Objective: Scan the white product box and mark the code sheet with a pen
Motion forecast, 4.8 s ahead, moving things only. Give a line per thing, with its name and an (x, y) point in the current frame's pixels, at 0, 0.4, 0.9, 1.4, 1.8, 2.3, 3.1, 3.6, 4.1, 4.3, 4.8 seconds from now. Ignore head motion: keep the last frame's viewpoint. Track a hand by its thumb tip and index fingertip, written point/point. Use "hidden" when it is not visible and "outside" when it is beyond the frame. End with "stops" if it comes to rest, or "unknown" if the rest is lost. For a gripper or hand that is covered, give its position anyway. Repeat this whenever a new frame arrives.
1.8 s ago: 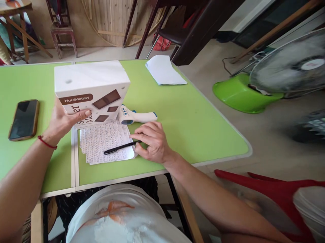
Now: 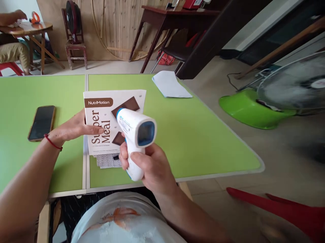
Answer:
white NutriMotion product box: (113, 122) (112, 121) (111, 121) (112, 121) (112, 121) (111, 122) (105, 107) (109, 104) (106, 101) stops
white and blue handheld scanner: (137, 138) (129, 138) (127, 138) (126, 138) (127, 139) (128, 139) (147, 123) (141, 123) (148, 123) stops
black pen: (117, 158) (117, 158) (117, 158) (117, 158) (117, 158) (117, 158) (117, 158) (117, 158) (135, 151) (146, 137) (172, 137)
left hand: (105, 133)/(112, 116) (106, 134)/(112, 117) (106, 133)/(111, 120) (105, 133)/(111, 120) (106, 134)/(110, 122) (105, 135)/(111, 118) (103, 126)/(103, 103) (101, 125)/(99, 107) unknown
right hand: (128, 154)/(127, 151) (120, 149)/(119, 148) (114, 146)/(114, 141) (114, 147)/(114, 145) (114, 148)/(114, 146) (114, 149)/(115, 146) (148, 132)/(148, 118) (141, 130)/(139, 120) (146, 151)/(143, 150) (153, 141)/(153, 143) (147, 142)/(149, 143)

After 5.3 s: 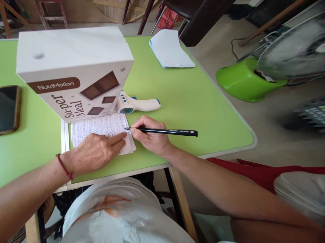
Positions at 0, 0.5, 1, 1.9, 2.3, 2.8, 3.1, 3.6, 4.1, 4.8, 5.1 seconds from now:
white NutriMotion product box: (76, 76) (76, 76) (76, 76) (76, 76) (76, 76) (76, 76) (76, 76) (76, 76) (76, 76) (79, 80) (90, 95)
black pen: (161, 131) (161, 133) (162, 132) (164, 132) (165, 131) (167, 131) (165, 131) (171, 136) (133, 140) (118, 144) (117, 144)
left hand: (112, 147)/(120, 144) (112, 147)/(120, 144) (113, 147)/(120, 144) (112, 147)/(120, 144) (113, 146)/(120, 144) (113, 146)/(119, 144) (113, 146)/(120, 144) (115, 146)/(118, 145) (66, 98)/(7, 39) (79, 109)/(72, 82) (82, 113)/(85, 95)
right hand: (132, 128)/(136, 134) (132, 130)/(136, 134) (134, 129)/(137, 134) (134, 129)/(138, 134) (135, 127)/(139, 132) (136, 127)/(139, 132) (134, 128)/(139, 133) (139, 124)/(141, 124) (139, 125)/(131, 124) (131, 135)/(126, 134) (129, 135)/(126, 134)

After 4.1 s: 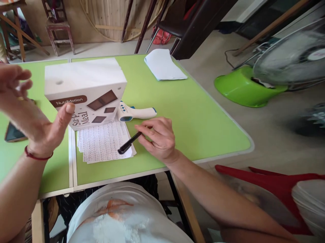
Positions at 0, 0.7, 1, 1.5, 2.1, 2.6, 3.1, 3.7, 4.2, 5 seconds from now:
white NutriMotion product box: (86, 93) (86, 94) (95, 106) (94, 113) (96, 115) (96, 115) (94, 115) (96, 114) stops
white and blue handheld scanner: (136, 113) (136, 113) (136, 113) (134, 114) (161, 111) (112, 133) (109, 134) (110, 134) (109, 135) (116, 130)
black pen: (131, 141) (119, 147) (119, 147) (137, 141) stops
left hand: (77, 109)/(43, 72) (86, 118)/(81, 96) (88, 121)/(91, 106) (88, 129)/(97, 111) (88, 131)/(96, 111) (89, 132)/(96, 114) (89, 131)/(95, 116) (87, 130)/(94, 116) (88, 131)/(93, 119) (88, 128)/(93, 115)
right hand: (139, 131)/(132, 130) (132, 141)/(127, 140) (130, 141)/(128, 140) (136, 120)/(131, 104) (144, 127)/(141, 113) (100, 146)/(101, 138) (95, 144)/(96, 139) (96, 144)/(98, 143) (95, 144)/(98, 144) (110, 147)/(111, 146)

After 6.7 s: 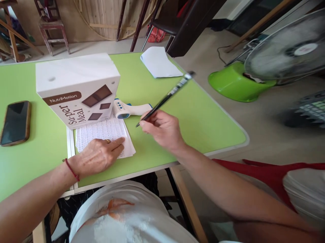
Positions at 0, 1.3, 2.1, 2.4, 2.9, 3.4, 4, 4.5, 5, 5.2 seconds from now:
black pen: (166, 99) (155, 138) (156, 138) (156, 137) (158, 137) (157, 138) (158, 136) (159, 136) (159, 137) (166, 138)
left hand: (116, 150)/(120, 149) (122, 158)/(121, 152) stops
right hand: (139, 123)/(141, 122) (131, 136)/(134, 139) (132, 135)/(136, 140) (132, 136)/(135, 140) (133, 134)/(137, 140) (133, 136)/(137, 140) (133, 135)/(137, 139) (134, 135)/(138, 138) (134, 135)/(138, 139) (136, 132)/(140, 133)

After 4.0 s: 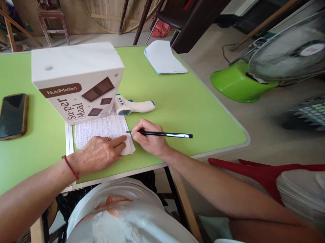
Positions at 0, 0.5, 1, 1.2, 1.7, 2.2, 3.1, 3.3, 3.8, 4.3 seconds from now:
white NutriMotion product box: (79, 84) (79, 84) (79, 84) (79, 84) (79, 84) (83, 88) (89, 94) (97, 103) (100, 106) (102, 107)
white and blue handheld scanner: (133, 106) (133, 106) (133, 106) (133, 106) (133, 106) (133, 106) (130, 106) (157, 83) (131, 136) (113, 129)
black pen: (160, 134) (161, 134) (161, 134) (168, 136) (143, 143) (121, 139) (125, 143) stops
left hand: (121, 154)/(121, 147) (121, 155)/(121, 147) (120, 155)/(121, 147) (121, 155)/(121, 147) (120, 151)/(107, 152) unknown
right hand: (134, 132)/(138, 136) (134, 132)/(138, 135) (134, 132)/(139, 136) (137, 128)/(141, 130) (139, 127)/(136, 127) (138, 129)/(129, 130) (133, 112)/(128, 104) (146, 103)/(147, 92) (116, 157)/(113, 144) (102, 143)/(104, 135)

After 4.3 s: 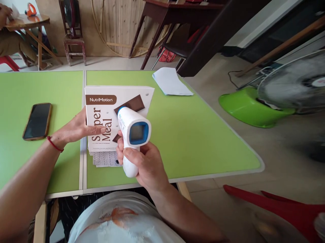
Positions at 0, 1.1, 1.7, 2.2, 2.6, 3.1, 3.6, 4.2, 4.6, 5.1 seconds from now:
white NutriMotion product box: (117, 118) (116, 118) (116, 118) (116, 118) (112, 107) (103, 93) (101, 96) stops
white and blue handheld scanner: (133, 137) (132, 138) (131, 137) (131, 138) (145, 130) (140, 117) (135, 119) (142, 120) stops
black pen: (118, 162) (118, 162) (118, 162) (118, 162) (118, 162) (118, 162) (118, 162) (118, 162) (195, 131) (173, 143)
left hand: (109, 132)/(112, 109) (109, 132)/(112, 113) (108, 132)/(111, 109) (108, 133)/(111, 108) (105, 126)/(104, 105) (97, 115)/(85, 93) (97, 114)/(77, 86) (120, 141)/(126, 136) (121, 146)/(123, 141) (127, 160)/(132, 150)
right hand: (120, 149)/(119, 143) (119, 148)/(118, 145) (117, 148)/(117, 144) (118, 150)/(117, 143) (137, 148)/(136, 139) (139, 123)/(143, 113) (135, 125)/(137, 117) (145, 154)/(143, 150) (159, 139)/(162, 140) (143, 144)/(146, 145)

